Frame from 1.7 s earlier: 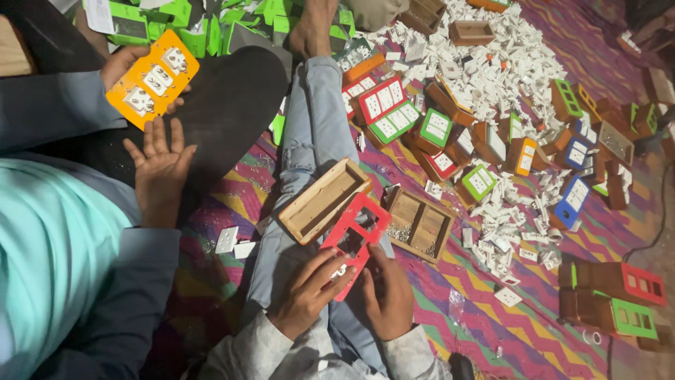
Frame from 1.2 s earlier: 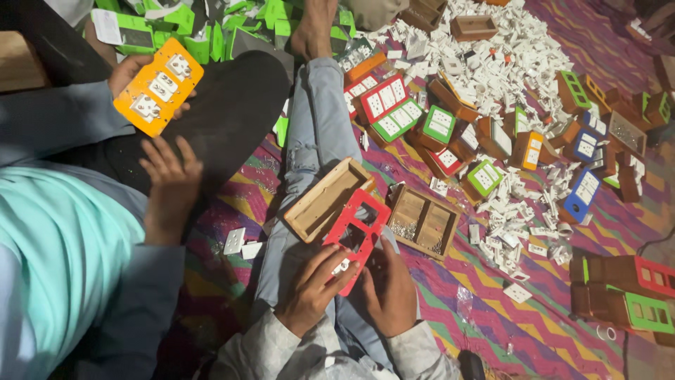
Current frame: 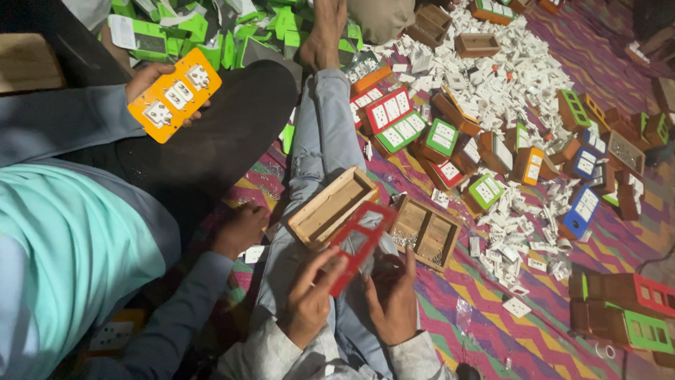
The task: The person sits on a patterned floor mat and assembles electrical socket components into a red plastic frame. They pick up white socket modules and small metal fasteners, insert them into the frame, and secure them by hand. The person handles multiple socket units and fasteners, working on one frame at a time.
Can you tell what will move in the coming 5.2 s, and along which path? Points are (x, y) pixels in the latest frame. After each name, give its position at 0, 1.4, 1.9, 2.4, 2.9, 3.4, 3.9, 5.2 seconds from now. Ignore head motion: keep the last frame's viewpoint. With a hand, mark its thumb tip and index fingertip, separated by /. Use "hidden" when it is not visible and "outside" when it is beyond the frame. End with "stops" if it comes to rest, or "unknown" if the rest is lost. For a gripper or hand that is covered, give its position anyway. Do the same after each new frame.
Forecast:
red plastic frame with white socket: (353, 246) (360, 251) (360, 252) (362, 254) (362, 254) (364, 253) (364, 254) (352, 260)
left hand: (326, 277)/(341, 257) (330, 261)/(335, 250) (330, 262)/(334, 251) (332, 263)/(338, 254) (333, 264)/(337, 254) (335, 262)/(341, 256) (339, 262)/(344, 255) (329, 272)/(332, 267)
right hand: (367, 279)/(412, 246) (366, 275)/(383, 244) (367, 277)/(383, 246) (369, 279)/(382, 248) (368, 280)/(382, 248) (370, 278)/(387, 248) (371, 275)/(388, 247) (384, 271)/(382, 263)

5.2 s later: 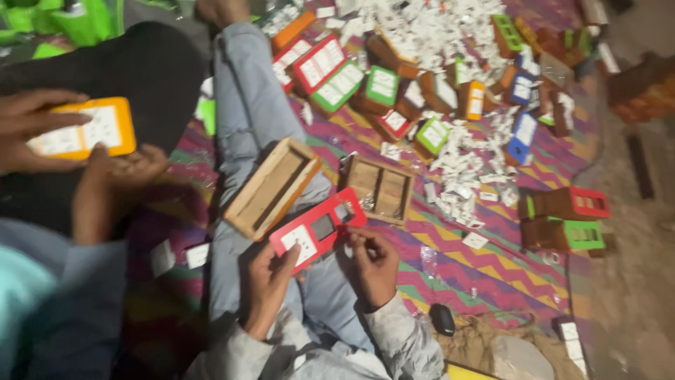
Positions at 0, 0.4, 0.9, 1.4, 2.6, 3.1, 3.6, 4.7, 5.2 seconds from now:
red plastic frame with white socket: (320, 229) (320, 230) (312, 231) (308, 231) (302, 233) (301, 239) (305, 243) (328, 276) (357, 284)
left hand: (296, 248)/(299, 241) (298, 250)/(299, 241) (291, 250)/(295, 244) (287, 250)/(293, 244) (286, 253)/(288, 238) (291, 262)/(291, 244) (293, 268)/(292, 249) (296, 285)/(289, 259) (342, 316)/(333, 271)
right hand: (355, 234)/(351, 226) (396, 188)/(399, 186) (377, 195)/(387, 186) (373, 197)/(375, 194) (280, 239)/(291, 231) (281, 249)/(288, 191) (293, 250)/(288, 236) (367, 260)/(363, 253) (386, 270)/(383, 270)

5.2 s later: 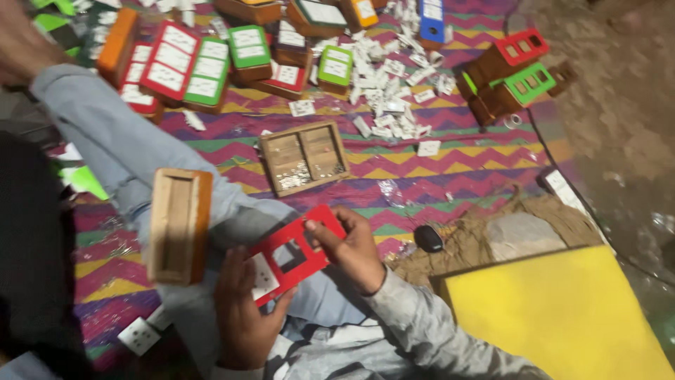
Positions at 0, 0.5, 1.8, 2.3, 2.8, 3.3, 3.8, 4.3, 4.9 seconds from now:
red plastic frame with white socket: (289, 254) (281, 255) (203, 260) (246, 234) (241, 229) (225, 230) (200, 241) (194, 246) (228, 235)
left hand: (294, 288)/(249, 259) (280, 288)/(228, 263) outside outside outside outside outside (165, 262)/(211, 234) (207, 272)/(252, 240)
right hand: (311, 226)/(312, 225) (304, 223)/(305, 226) (256, 170)/(252, 157) (242, 164)/(252, 167) (230, 171)/(238, 165) (230, 167)/(239, 164) (238, 162)/(249, 165) (251, 169)/(246, 159) (243, 171)/(243, 166)

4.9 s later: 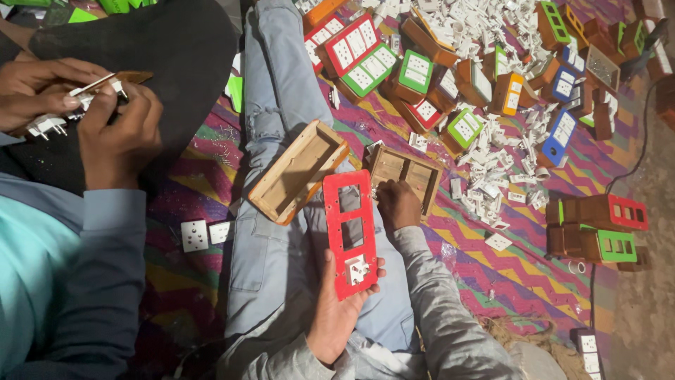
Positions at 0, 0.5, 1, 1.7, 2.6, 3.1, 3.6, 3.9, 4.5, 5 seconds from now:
red plastic frame with white socket: (351, 233) (344, 231) (339, 231) (338, 231) (328, 229) (325, 229) (321, 227) (320, 228) (320, 227) (343, 232)
left hand: (322, 251)/(363, 248) (319, 251)/(361, 245) (315, 252)/(350, 243) (313, 252)/(351, 242) (299, 250)/(342, 237) (295, 249)/(336, 236) (295, 251)/(333, 237) (293, 249)/(331, 234) (292, 250)/(332, 239) (343, 269)/(328, 240)
right hand: (376, 188)/(378, 184) (412, 210)/(411, 210) (376, 268)/(376, 254) (366, 270)/(367, 256) (361, 276)/(360, 259) (355, 275)/(354, 259) (356, 268)/(354, 261) (356, 269)/(354, 259) (358, 270)/(353, 255) (356, 307)/(365, 259)

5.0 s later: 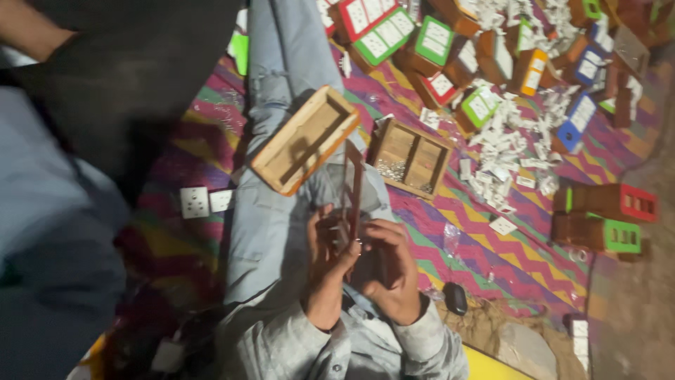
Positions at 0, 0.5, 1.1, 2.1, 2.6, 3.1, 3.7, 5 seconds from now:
red plastic frame with white socket: (351, 206) (366, 213) (370, 217) (361, 221) (357, 224) (333, 227) (342, 223) (356, 213)
left hand: (349, 244)/(334, 214) (369, 242)/(358, 227) (375, 245)/(360, 231) (368, 245)/(356, 232) (364, 242)/(334, 217) (354, 239)/(353, 220) (354, 233)/(355, 221) (340, 218)/(340, 214)
right hand: (361, 283)/(372, 235) (401, 234)/(386, 226) (422, 169)/(433, 170) (443, 187)/(437, 190) (433, 216)/(428, 216) (367, 235)/(372, 231) (359, 235)/(365, 226) (345, 241)/(351, 233)

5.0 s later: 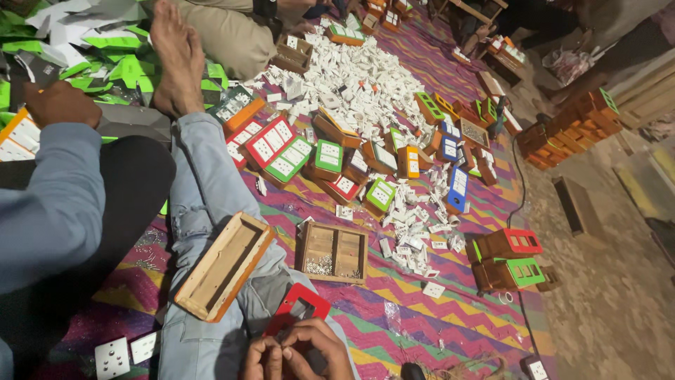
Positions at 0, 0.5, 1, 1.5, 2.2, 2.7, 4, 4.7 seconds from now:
left hand: (278, 329)/(277, 325) (270, 334)/(281, 340) (274, 334)/(271, 333) (272, 341)/(283, 350) (275, 349)/(268, 339) (282, 330)/(282, 319) (280, 344)/(277, 333) (270, 342)/(273, 343)

